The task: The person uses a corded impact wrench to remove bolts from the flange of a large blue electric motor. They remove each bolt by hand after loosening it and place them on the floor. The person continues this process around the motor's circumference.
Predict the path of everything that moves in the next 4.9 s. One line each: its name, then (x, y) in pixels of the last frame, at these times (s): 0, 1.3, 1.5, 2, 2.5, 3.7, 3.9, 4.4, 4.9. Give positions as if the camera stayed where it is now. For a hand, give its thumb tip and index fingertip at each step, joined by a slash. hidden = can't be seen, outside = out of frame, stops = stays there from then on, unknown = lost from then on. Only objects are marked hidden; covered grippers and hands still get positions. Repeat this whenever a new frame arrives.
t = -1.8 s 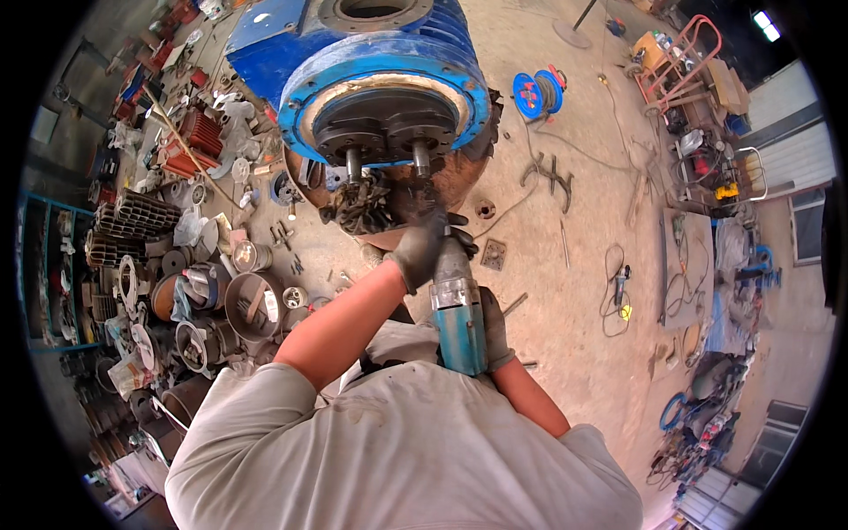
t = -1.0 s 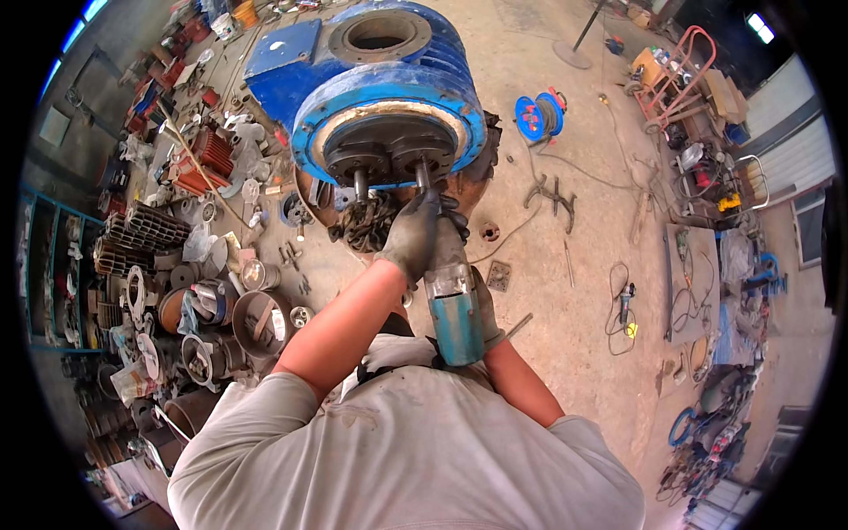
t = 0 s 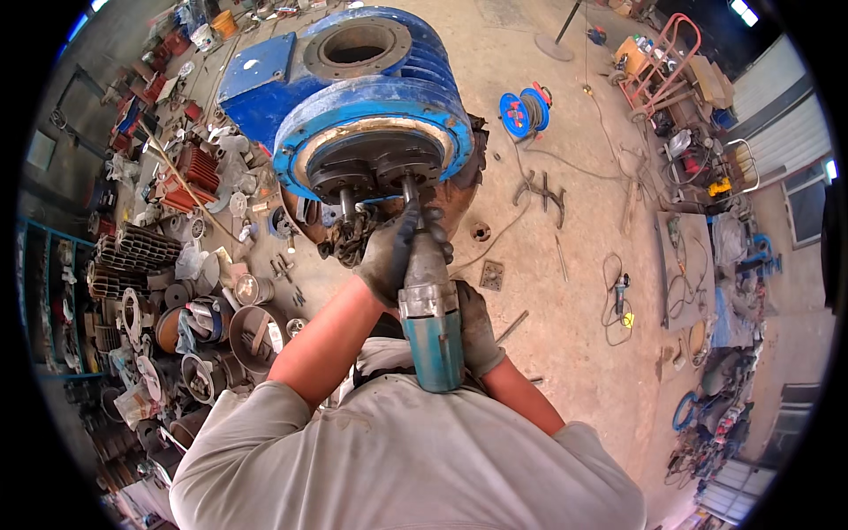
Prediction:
teal and grey corded impact wrench: (431, 307) (444, 338) (452, 339) (441, 339) (444, 332) (481, 330) (489, 333) (520, 347) (526, 370)
dark metal bearing cover ring: (405, 167) (405, 167) (405, 167) (405, 167) (405, 167) (405, 187) (404, 184) (412, 195) (426, 326)
left hand: (412, 203)/(438, 215) (434, 242)/(455, 253) (448, 251)/(468, 253) (436, 266)/(448, 261) (425, 221)/(438, 229) (384, 175)/(425, 173) (391, 165)/(426, 170) (398, 168)/(427, 172) (433, 314)/(441, 318)
right hand: (431, 320)/(442, 288) (448, 347)/(457, 318) (453, 350)/(460, 323) (450, 352)/(453, 336) (454, 343)/(455, 328) (499, 335)/(486, 333) (511, 337)/(493, 337) (541, 354)/(520, 343) (545, 375)/(524, 365)

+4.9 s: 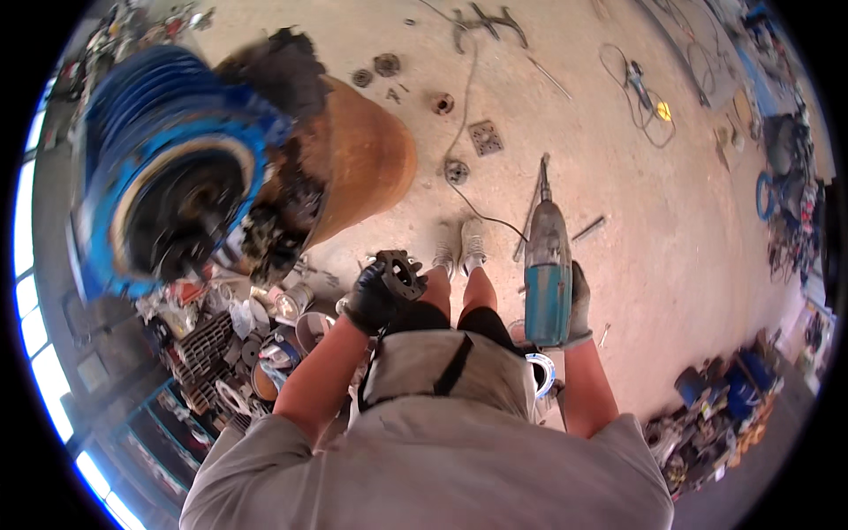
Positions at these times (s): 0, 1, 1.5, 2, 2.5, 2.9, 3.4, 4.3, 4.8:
teal and grey corded impact wrench: (547, 265) (518, 307) (509, 325) (507, 349) (419, 395) (444, 420) (463, 460) (346, 298) (321, 308)
dark metal bearing cover ring: (400, 274) (490, 173) (488, 174) (488, 174) (488, 174) (488, 174) (488, 174) (488, 174) hidden
left hand: (390, 265)/(411, 254) (497, 194)/(495, 171) (516, 225)/(524, 242) (444, 252)/(466, 273) (260, 338)/(300, 337) (250, 394)/(269, 382) (238, 433)/(252, 422) (250, 244)/(270, 235) (240, 257)/(262, 239)
right hand: (576, 263)/(543, 259) (522, 322)/(513, 313) (529, 324)/(509, 312) (524, 337)/(511, 328) (428, 372)/(409, 347) (484, 346)/(469, 318) (528, 373)/(516, 349) (366, 278)/(351, 275) (350, 305)/(335, 271)

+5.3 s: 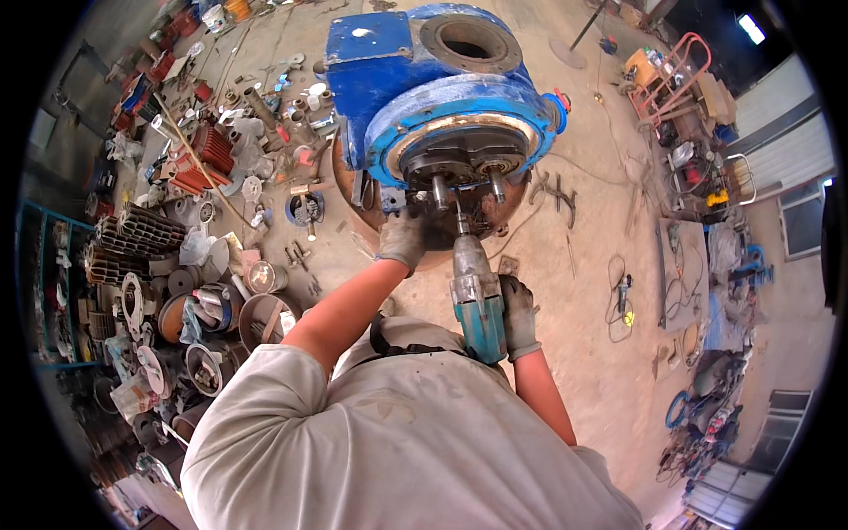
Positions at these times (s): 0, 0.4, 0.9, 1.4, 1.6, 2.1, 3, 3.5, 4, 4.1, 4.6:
teal and grey corded impact wrench: (477, 294) (479, 290) (474, 289) (468, 292) (473, 296) (480, 295) (479, 291) (473, 292) (481, 297) (483, 300) (478, 318)
dark greasy bundle of rags: (427, 228) (402, 222) (337, 175) (333, 176) (346, 178) stops
left hand: (431, 236)/(425, 214) (393, 224)/(385, 211) (339, 171)/(334, 159) (342, 176)/(332, 160) (365, 181)/(345, 148) (355, 181)/(335, 144) (465, 209)/(477, 210) (470, 205)/(482, 209) (465, 189)/(475, 192) (463, 191)/(474, 195) (442, 209)/(452, 217)
right hand: (480, 307)/(498, 276) (481, 306)/(500, 275) (476, 306)/(488, 278) (471, 308)/(488, 278) (473, 309)/(489, 278) (481, 304)/(487, 281) (498, 279)/(472, 277) (495, 291)/(469, 286) (500, 294)/(482, 290) (500, 298)/(484, 292) (498, 315)/(477, 313)

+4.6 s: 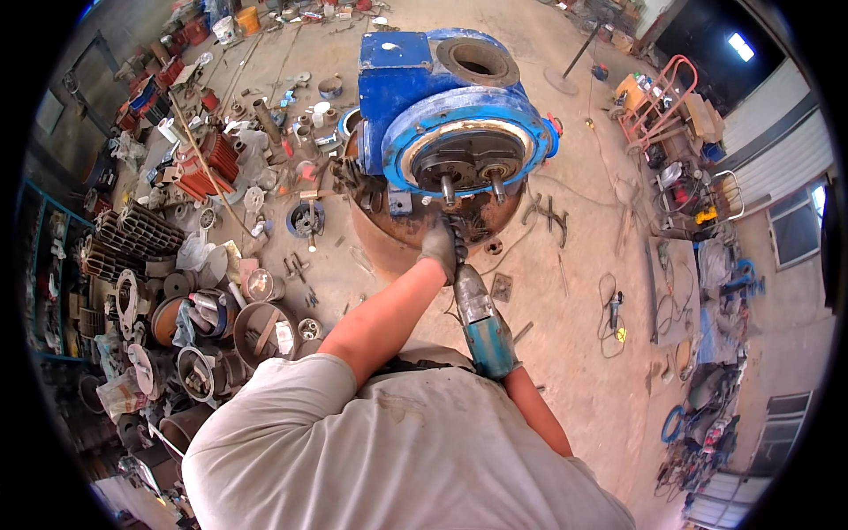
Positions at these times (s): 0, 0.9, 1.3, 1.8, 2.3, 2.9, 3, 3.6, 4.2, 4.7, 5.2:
teal and grey corded impact wrench: (480, 315) (438, 314) (446, 314) (434, 298) (419, 298) (425, 295) (430, 293) (438, 292) (423, 296) (435, 291) (426, 291)
left hand: (447, 212)/(456, 219) (411, 225)/(420, 230) (443, 244)/(452, 248) (440, 223)/(451, 224) (429, 224)/(437, 225) (441, 228)/(447, 225) (441, 227)/(448, 225) (437, 220)/(445, 227) (439, 217)/(445, 224) (440, 213)/(447, 216) (433, 204)/(439, 200)
right hand: (498, 313)/(478, 312) (451, 314)/(441, 309) (453, 316)/(449, 306) (428, 309)/(439, 285) (418, 302)/(421, 282) (424, 301)/(426, 283) (429, 301)/(430, 283) (450, 301)/(449, 284) (428, 305)/(426, 287) (451, 297)/(451, 281) (443, 301)/(445, 279)

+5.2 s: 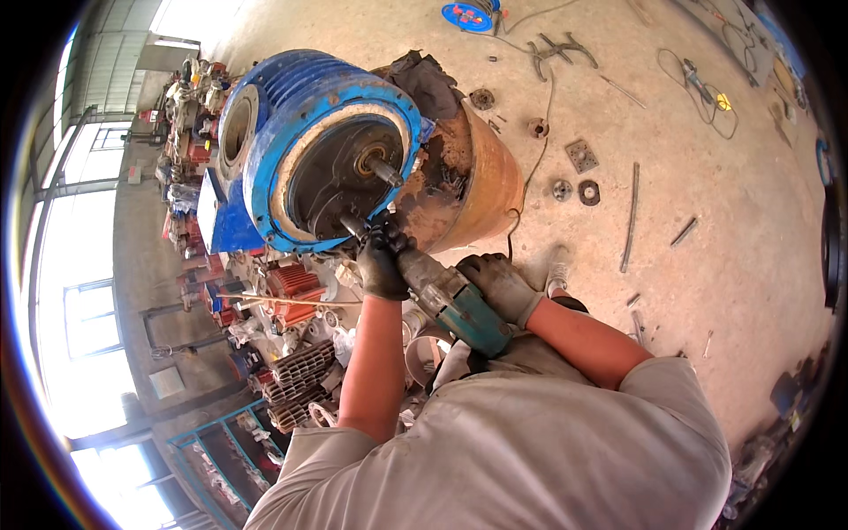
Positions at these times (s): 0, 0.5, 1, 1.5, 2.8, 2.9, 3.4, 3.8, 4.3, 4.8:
teal and grey corded impact wrench: (445, 297) (456, 304) (456, 306) (452, 301) (465, 305) (472, 305) (473, 314) (471, 315) (464, 309) (459, 309)
left hand: (382, 224)/(386, 213) (388, 229)/(395, 214) (385, 231)/(391, 218) (381, 224)/(390, 213) (380, 225)/(390, 214) (385, 228)/(397, 221) (396, 243)/(407, 242) (393, 251)/(407, 247) (389, 246)/(399, 243) (389, 256)/(412, 246)
right hand: (473, 288)/(457, 269) (483, 296)/(468, 279) (482, 299)/(466, 281) (474, 296)/(461, 277) (497, 294)/(480, 279) (504, 294)/(486, 280) (505, 301)/(486, 289) (501, 303)/(483, 291) (487, 298)/(471, 286) (477, 309)/(467, 282)

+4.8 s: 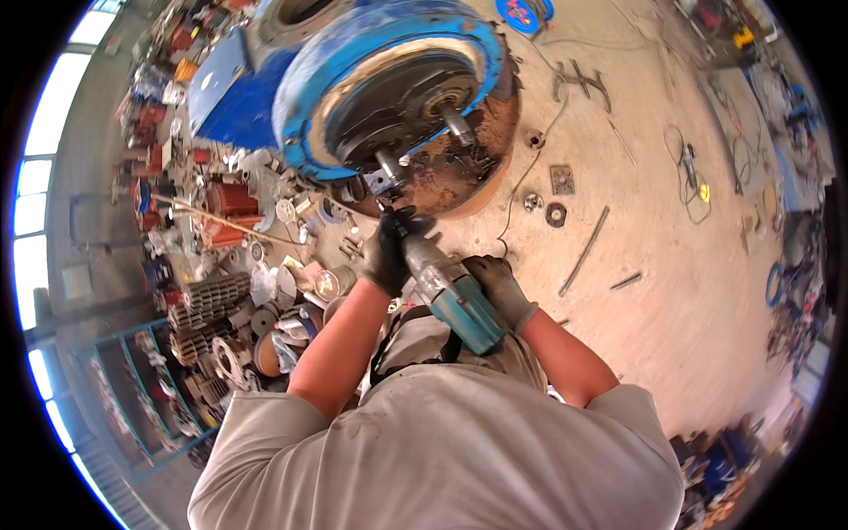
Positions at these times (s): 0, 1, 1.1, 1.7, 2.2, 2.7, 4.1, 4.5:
teal and grey corded impact wrench: (447, 289) (454, 283) (451, 282) (464, 281) (471, 294) (468, 299) (464, 294) (460, 292)
left hand: (388, 209)/(414, 208) (392, 195)/(428, 187) (393, 196)/(427, 187) (401, 177)/(418, 177) (400, 172)/(415, 179) (399, 203)/(412, 205) (412, 213)/(432, 210) (403, 201)/(427, 199)
right hand: (466, 293)/(462, 264) (479, 282)/(476, 249) (470, 286)/(469, 252) (478, 292)/(483, 252) (484, 302)/(489, 270) (480, 290)/(470, 286) (483, 276)/(453, 279) (489, 267)/(466, 263)

